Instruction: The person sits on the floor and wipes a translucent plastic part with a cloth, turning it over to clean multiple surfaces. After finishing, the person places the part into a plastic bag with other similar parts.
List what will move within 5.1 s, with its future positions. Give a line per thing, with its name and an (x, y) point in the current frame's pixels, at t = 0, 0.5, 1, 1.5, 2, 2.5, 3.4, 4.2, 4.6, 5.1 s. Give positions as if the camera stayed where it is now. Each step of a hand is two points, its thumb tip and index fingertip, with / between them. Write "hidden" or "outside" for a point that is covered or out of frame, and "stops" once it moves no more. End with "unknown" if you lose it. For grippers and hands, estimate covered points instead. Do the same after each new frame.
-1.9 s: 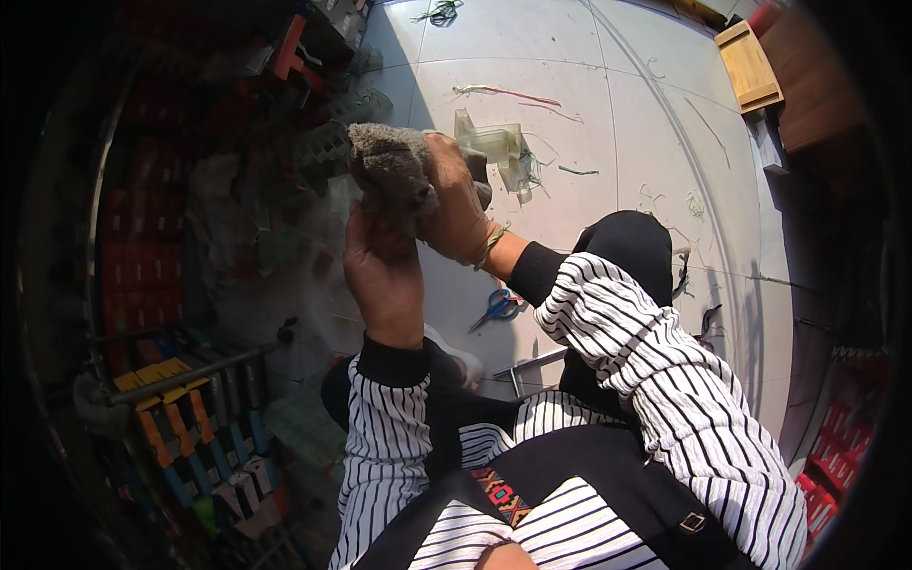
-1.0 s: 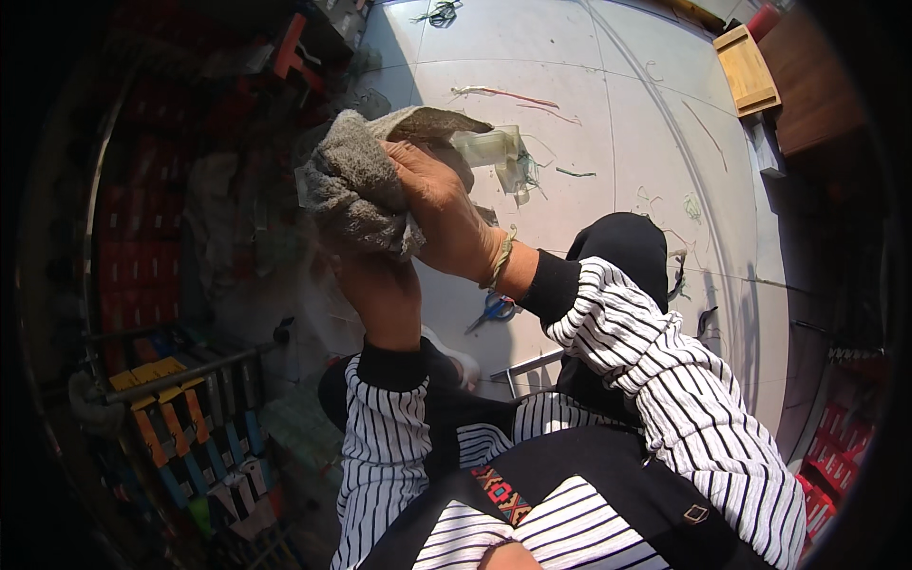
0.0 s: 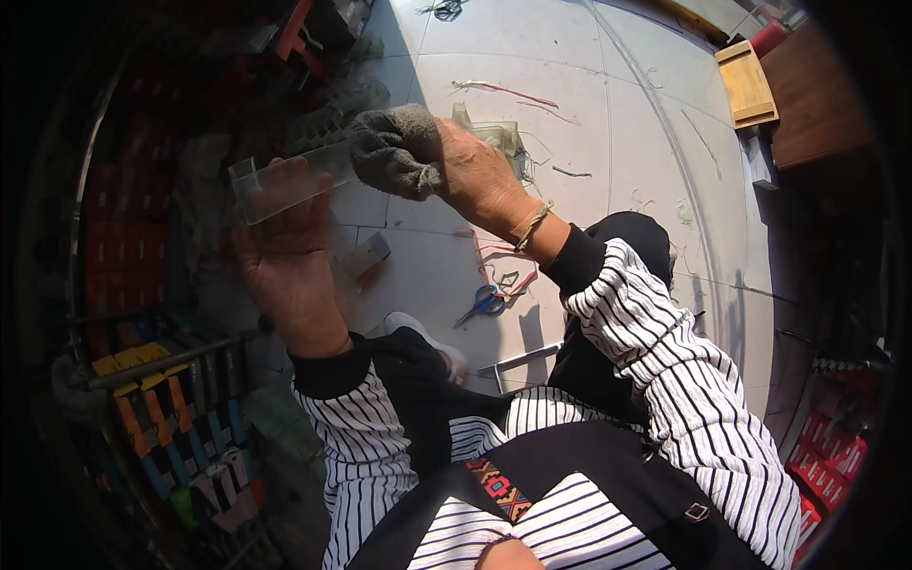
gray cloth: (395, 150) (403, 160) (420, 100) (402, 203) (327, 121) (377, 226) (328, 206) (336, 176) (342, 179) (329, 206)
clear bent plastic part: (296, 181) (289, 167) (289, 175) (273, 169) (276, 164) (284, 161) (312, 123) (353, 120) (331, 117) (290, 140)
left hand: (228, 225)/(244, 178) (216, 218)/(244, 168) (294, 142)/(313, 124) (282, 155)/(325, 122) (282, 166)/(336, 126) (279, 161)/(308, 114) (273, 166)/(296, 132) (287, 167)/(331, 122) (299, 166)/(335, 133) (286, 168)/(315, 172)
right hand: (420, 165)/(416, 130) (391, 155)/(378, 153) (399, 109)/(407, 101) (412, 216)/(420, 202) (337, 161)/(350, 126) (394, 253)/(410, 237) (344, 259)/(342, 217) (351, 204)/(350, 172) (352, 218)/(354, 184) (354, 235)/(343, 196)

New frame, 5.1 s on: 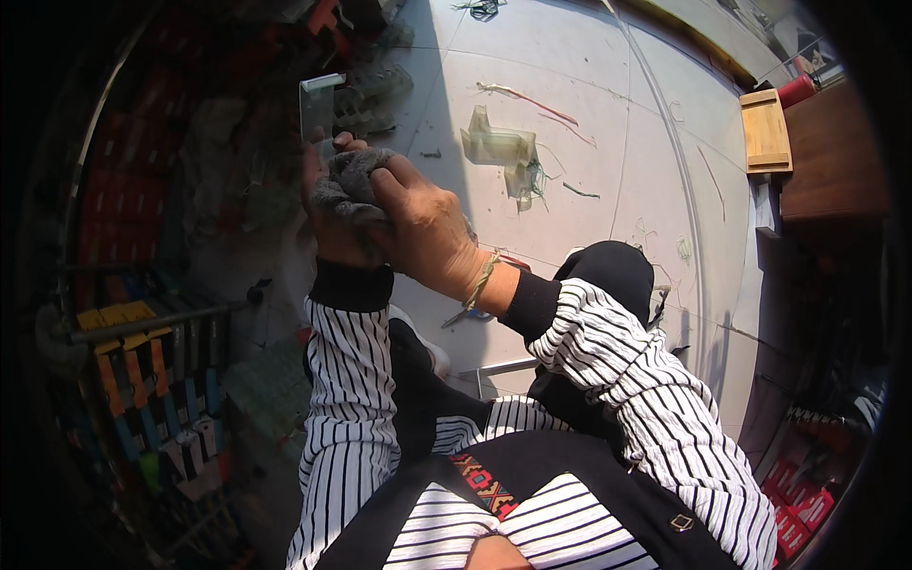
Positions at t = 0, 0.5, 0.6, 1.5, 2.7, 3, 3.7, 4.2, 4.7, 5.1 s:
gray cloth: (351, 188) (401, 161) (361, 167) (334, 223) (352, 184) (342, 229) (370, 182) (400, 144) (412, 119) (371, 166)
clear bent plastic part: (319, 114) (279, 170) (277, 167) (302, 135) (350, 112) (299, 143) (306, 155) (348, 152) (358, 174) (389, 188)
left hand: (311, 142)/(340, 151) (251, 158)/(269, 147) (258, 151)/(282, 147) (286, 133)/(314, 141) (313, 136)/(366, 112) (284, 138)/(310, 123) (296, 150)/(324, 144) (378, 154)/(407, 155) (400, 165)/(415, 180) (399, 184)/(416, 175)
right hand: (371, 221)/(368, 181) (394, 172)/(407, 151) (370, 212)/(383, 176) (360, 251)/(358, 227) (368, 203)/(369, 178) (359, 256)/(356, 228) (383, 215)/(389, 180) (396, 149)/(404, 123) (408, 134)/(418, 112) (399, 161)/(412, 120)

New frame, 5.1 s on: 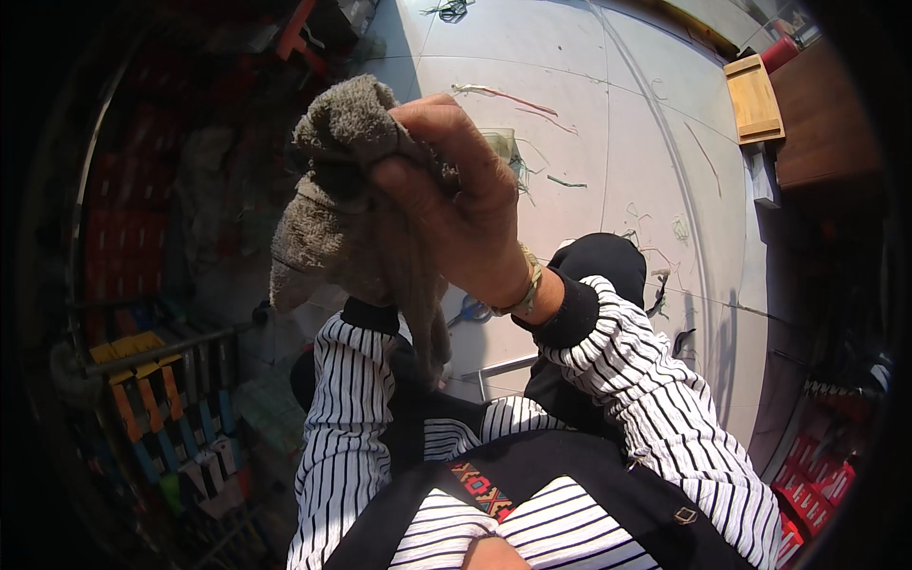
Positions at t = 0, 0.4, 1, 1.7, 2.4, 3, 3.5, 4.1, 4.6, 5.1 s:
gray cloth: (346, 178) (492, 100) (360, 166) (394, 135) (331, 184) (344, 188) (346, 328) (424, 147) (389, 135) (405, 198)
clear bent plastic part: (377, 196) (411, 207) (407, 144) (361, 165) (352, 143) (343, 132) (263, 205) (312, 191) (375, 211) (395, 215)
left hand: (388, 192)/(404, 181) (363, 165)/(405, 168) (343, 179)/(368, 166) (334, 159)/(361, 171) (298, 173)/(347, 146) (294, 173)/(341, 148) (229, 203)/(258, 194) (276, 170)/(313, 190) (337, 179)/(375, 161) (358, 177)/(390, 176)
right hand: (374, 170)/(381, 127) (529, 53)/(515, 49) (363, 204)/(365, 172) (393, 150)/(394, 125) (346, 212)/(333, 183) (349, 219)/(346, 200) (369, 348)/(359, 324) (410, 182)/(401, 166) (387, 178)/(379, 143) (404, 199)/(402, 196)

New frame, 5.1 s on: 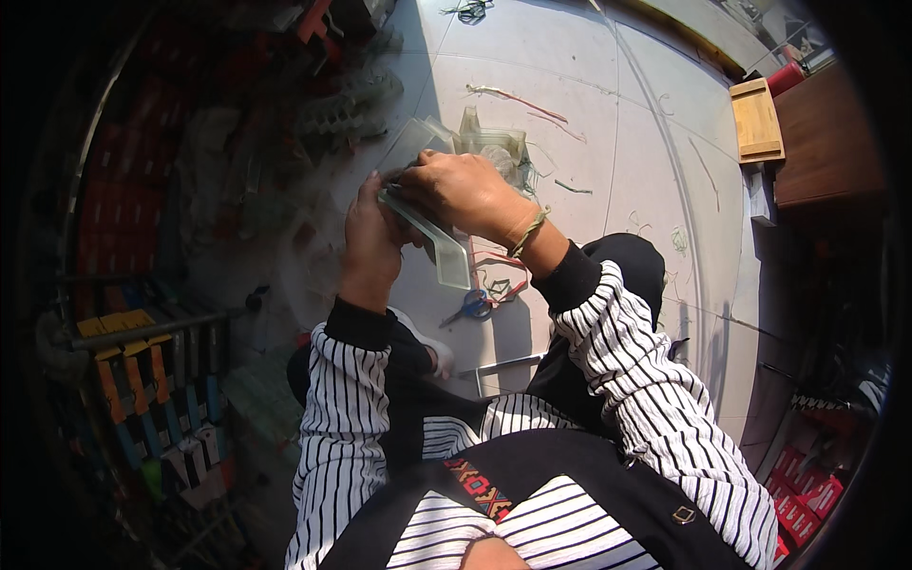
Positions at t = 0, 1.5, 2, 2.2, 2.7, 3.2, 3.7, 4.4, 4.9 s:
gray cloth: (413, 192) (523, 218) (657, 168) (619, 161) (564, 228) (547, 257) (517, 231) (496, 160) (450, 128)
clear bent plastic part: (403, 207) (274, 194) (269, 222) (290, 194) (411, 271) (433, 254) (427, 238) hidden hidden
dusty translucent bent plastic part: (520, 177) (520, 177) (520, 177) (520, 177) (520, 177) (507, 198) (478, 162) (433, 204) (481, 262)
left hand: (369, 168)/(400, 169) (269, 165)/(266, 158) (257, 182)/(258, 176) (296, 188)/(300, 184) (402, 247)/(401, 251) (419, 232)/(415, 234) (409, 206)/(408, 208) (421, 143)/(426, 140) (442, 149)/(483, 154)
right hand: (412, 193)/(410, 190) (537, 169)/(538, 171) (719, 111)/(691, 102) (662, 93)/(639, 92) (588, 155)/(580, 184) (525, 192)/(538, 201) (498, 191)/(506, 197) (560, 92)/(512, 93) (449, 145)/(460, 125)

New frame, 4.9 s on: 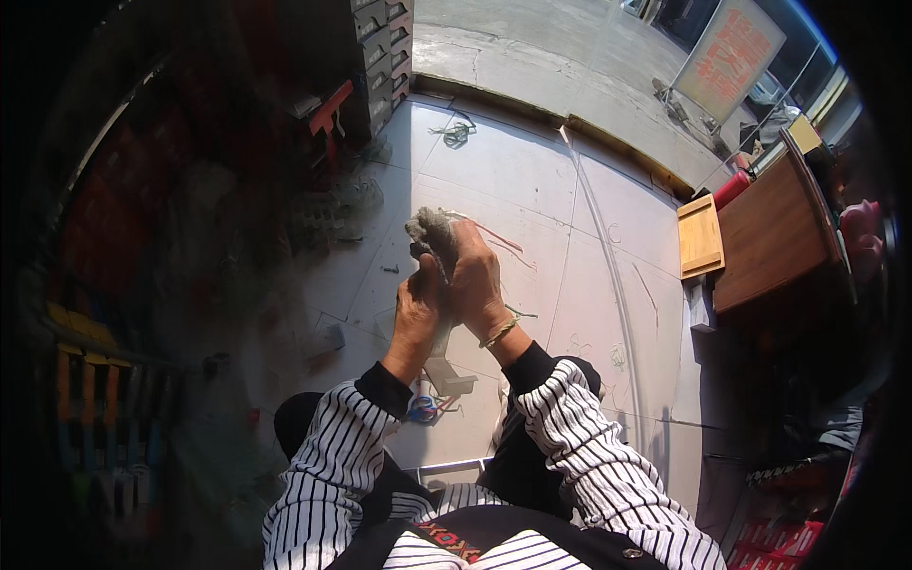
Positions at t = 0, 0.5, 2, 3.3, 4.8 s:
gray cloth: (432, 239) (455, 223) (451, 338) (409, 343) (407, 371)
dusty translucent bent plastic part: (442, 356) (427, 317) (386, 322) (374, 359) (419, 282)
left hand: (426, 255)/(454, 266) (410, 245)/(431, 245) (369, 240)/(399, 244) (401, 290)/(418, 285) (405, 293)/(420, 272)
right hand: (429, 254)/(440, 238) (464, 217)/(477, 196) (442, 336)/(454, 329) (398, 319)/(395, 322) (414, 383)/(387, 370)

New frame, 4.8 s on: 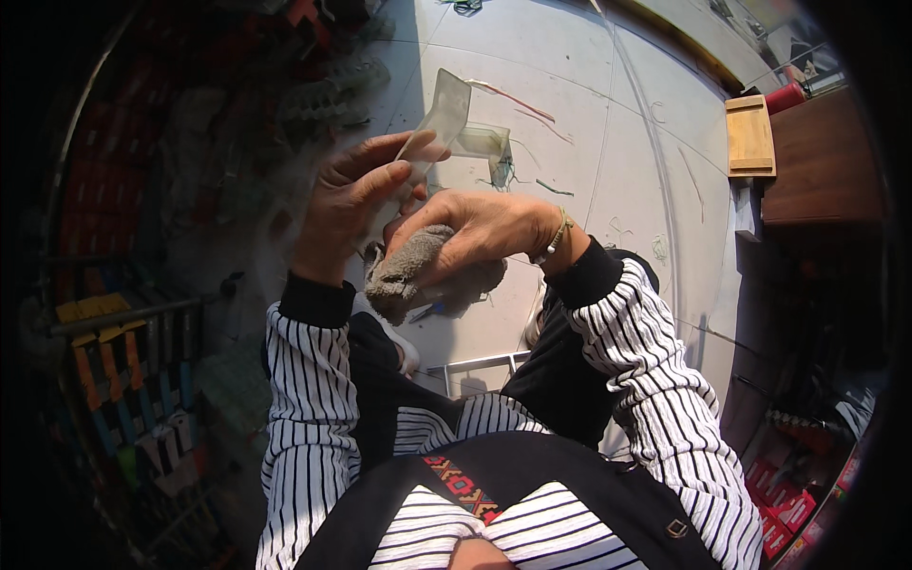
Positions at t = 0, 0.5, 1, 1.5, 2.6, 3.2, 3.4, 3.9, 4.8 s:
gray cloth: (413, 271) (403, 206) (454, 250) (421, 216) (432, 140) (415, 156) (438, 154) (426, 150) (416, 98)
dusty translucent bent plastic part: (425, 150) (392, 150) (418, 157) (348, 136) (433, 234) (341, 127) (346, 127) (334, 136) (358, 125)
left hand: (403, 165)/(423, 135) (382, 149)/(396, 117) (427, 160)/(432, 121) (362, 135)/(364, 109) (429, 166)/(439, 149) (420, 163)/(427, 144) (425, 167)/(432, 148) (415, 171)/(426, 148) (416, 148)/(428, 105)
right hand: (422, 287)/(387, 271) (406, 231)/(397, 216) (420, 239)/(426, 222) (405, 245)/(401, 206) (416, 151)/(422, 119) (411, 168)/(407, 137) (436, 157)/(434, 131) (433, 166)/(422, 142) (414, 145)/(414, 93)

